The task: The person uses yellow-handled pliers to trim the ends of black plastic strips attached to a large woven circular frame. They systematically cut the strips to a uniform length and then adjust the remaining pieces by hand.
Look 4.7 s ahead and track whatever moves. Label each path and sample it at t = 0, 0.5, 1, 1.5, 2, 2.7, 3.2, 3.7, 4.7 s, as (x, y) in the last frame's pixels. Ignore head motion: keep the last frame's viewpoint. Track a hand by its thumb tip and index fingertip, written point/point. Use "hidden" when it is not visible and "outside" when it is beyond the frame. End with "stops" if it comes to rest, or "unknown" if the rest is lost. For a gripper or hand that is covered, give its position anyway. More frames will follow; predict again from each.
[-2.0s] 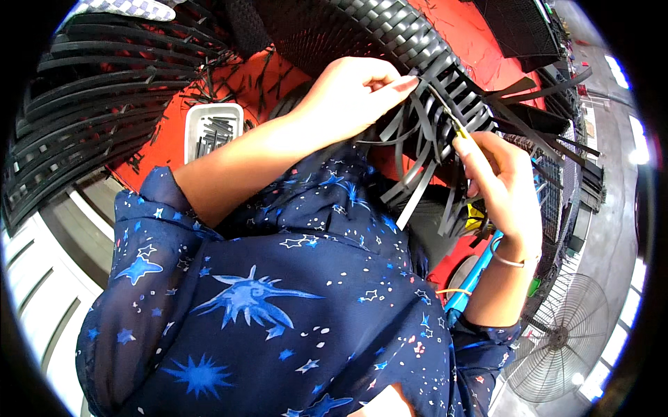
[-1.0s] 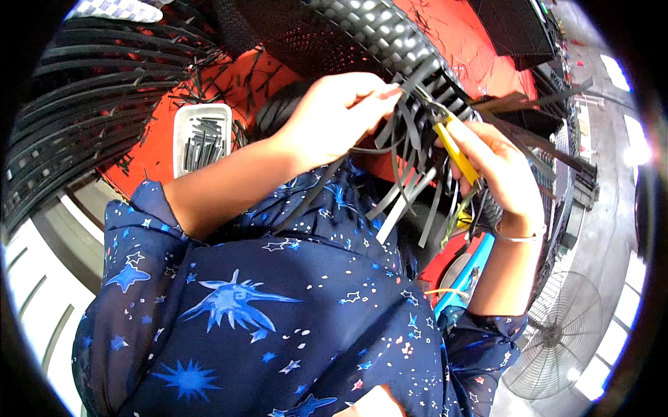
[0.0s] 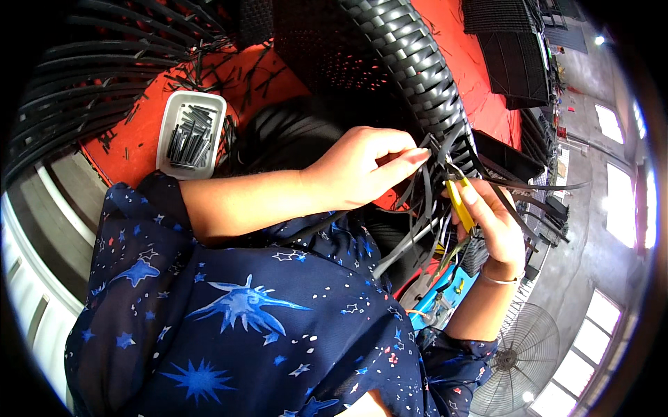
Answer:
yellow-handled pliers: (456, 192) (455, 193) (453, 189) (451, 183) (513, 253) (501, 287) (485, 271) (479, 269) (445, 315)
black woven frame: (449, 141) (449, 141) (449, 141) (449, 141) (449, 141) (458, 121) (444, 126) (432, 115) (414, 105)
left hand: (422, 159)/(401, 176) (414, 161)/(397, 175) (412, 162)/(394, 174) (413, 170)/(394, 182) (330, 113)/(333, 107) (410, 105)/(412, 103) (408, 90)/(416, 89) (430, 83)/(425, 70) (382, 227)/(410, 218)
right hand: (462, 186)/(449, 200) (457, 189)/(446, 197) (453, 186)/(444, 196) (452, 183)/(442, 192) (529, 282)/(516, 232) (507, 299)/(502, 277) (492, 285)/(489, 263) (486, 278)/(480, 260) (443, 306)/(449, 315)

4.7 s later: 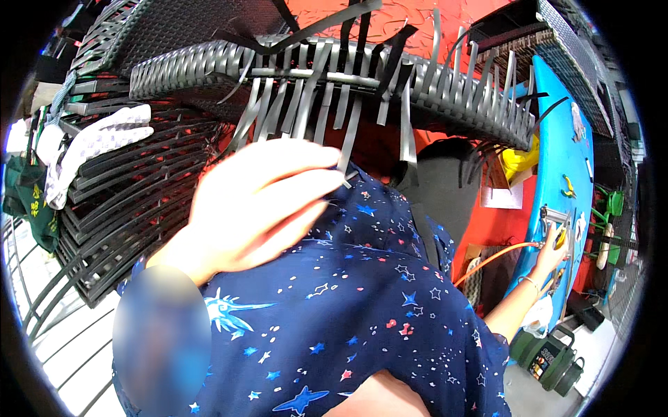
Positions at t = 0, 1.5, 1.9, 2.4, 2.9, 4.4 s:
yellow-handled pliers: (561, 236) (413, 92) (414, 90) (413, 98) (412, 98) (421, 94)
left hand: (303, 193)/(322, 166) (346, 128)/(350, 111) (352, 113)/(354, 125) (357, 102)/(363, 120) (370, 106)/(374, 121) (362, 122)/(363, 155)
right hand: (554, 226)/(565, 233) (442, 114)/(426, 71) (438, 110)/(425, 70) (427, 120)/(427, 80) (426, 123)/(426, 81) (434, 116)/(431, 74)

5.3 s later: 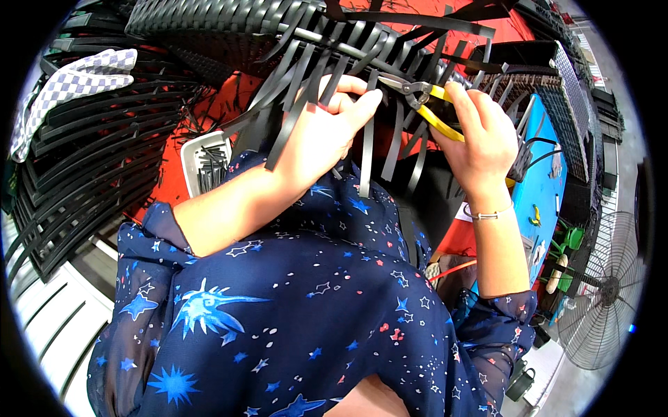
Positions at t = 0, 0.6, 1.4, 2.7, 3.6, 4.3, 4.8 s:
yellow-handled pliers: (426, 99) (425, 97) (428, 90) (444, 74) (444, 66) (399, 62) (427, 62)
black woven frame: (339, 44) (339, 44) (339, 44) (338, 45) (342, 44) (326, 60) (352, 58)
left hand: (375, 95)/(371, 98) (371, 85)/(382, 97) (374, 96)/(377, 119) (347, 98)/(356, 74) (357, 74)/(359, 85) (333, 81)/(320, 108) (351, 56)/(342, 44)
right hand: (441, 128)/(448, 85) (437, 125)/(449, 82) (433, 117)/(452, 80) (426, 105)/(458, 69) (427, 96)/(458, 64) (391, 89)/(424, 66) (414, 98)/(443, 67)

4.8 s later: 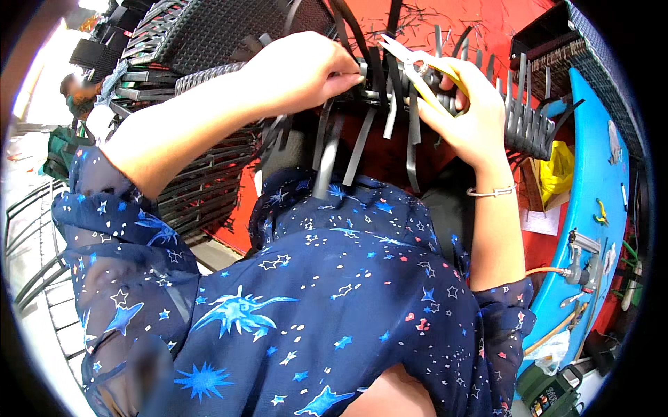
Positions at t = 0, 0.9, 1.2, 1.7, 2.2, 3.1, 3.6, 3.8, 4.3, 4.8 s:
yellow-handled pliers: (420, 67) (459, 50) (465, 51) (460, 57) (454, 59) (463, 51) (463, 48) (462, 47) (466, 34) (468, 24)
black woven frame: (360, 83) (369, 60) (373, 63) (364, 71) (362, 77) (367, 66) (368, 66) (368, 66) (367, 47) (368, 38)
left hand: (352, 83)/(344, 74) (384, 50)/(376, 46) (388, 69)/(381, 62) (364, 134)/(375, 124) (365, 91)/(369, 76) (387, 51)/(379, 45) (389, 50)/(381, 43) (388, 49)/(380, 43) (390, 31)/(380, 24) (391, 21)/(383, 14)
right hand: (419, 104)/(436, 66) (443, 78)/(455, 47) (447, 78)/(461, 49) (445, 89)/(458, 56) (435, 89)/(452, 57) (447, 79)/(460, 50) (448, 79)/(462, 53) (448, 79)/(461, 52) (444, 57)/(460, 33) (446, 46)/(462, 24)

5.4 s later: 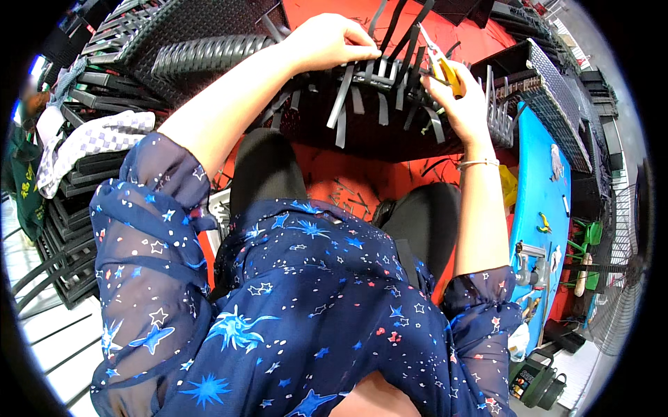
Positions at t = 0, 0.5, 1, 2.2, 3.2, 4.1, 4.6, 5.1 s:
yellow-handled pliers: (440, 63) (439, 68) (435, 69) (432, 84) (416, 155) (401, 138) (398, 138) (391, 139)
black woven frame: (353, 71) (354, 74) (358, 78) (350, 91) (318, 123) (317, 115) (318, 110) (325, 109)
left hand: (374, 55)/(370, 48) (364, 60)/(362, 56) (369, 64)/(366, 55) (365, 80)/(361, 69) (329, 158)/(327, 142) (332, 135)/(325, 115) stops
right hand: (422, 82)/(434, 64) (419, 87)/(430, 66) (422, 93)/(431, 73) (417, 108)/(428, 86) (411, 177)/(425, 139) (422, 154)/(413, 119) (413, 154)/(411, 122) (408, 158)/(407, 125)

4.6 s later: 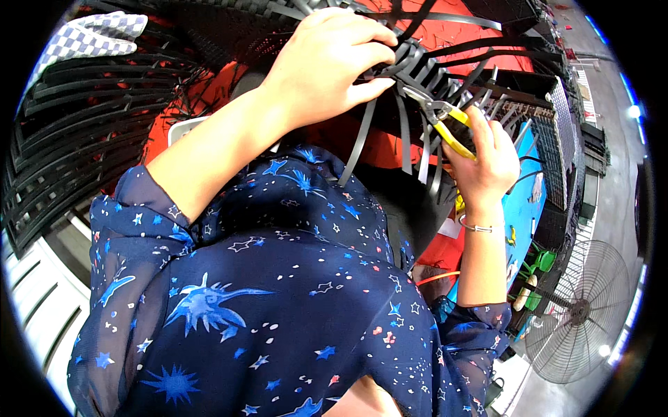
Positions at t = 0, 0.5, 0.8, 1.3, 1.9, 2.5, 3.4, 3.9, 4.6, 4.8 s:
yellow-handled pliers: (443, 117) (434, 115) (430, 111) (436, 104) (435, 106) (437, 106) (438, 108) (436, 102) (432, 101) (431, 98)
black woven frame: (381, 52) (388, 54) (388, 50) (389, 43) (388, 42) (390, 40) (389, 53) (396, 48) stops
left hand: (384, 79)/(386, 58) (381, 81)/(384, 60) (382, 76)/(386, 55) (388, 70)/(393, 50) (386, 73)/(391, 53) (387, 74)/(393, 55) (376, 69)/(380, 57) (390, 53)/(396, 38) stops
right hand: (448, 138)/(467, 109) (441, 139)/(461, 110) (431, 145)/(456, 114) (433, 137)/(460, 104) (437, 135)/(461, 105) (438, 136)/(462, 107) (444, 138)/(464, 110) (446, 127)/(465, 102) (440, 126)/(462, 99) (435, 125)/(460, 98)

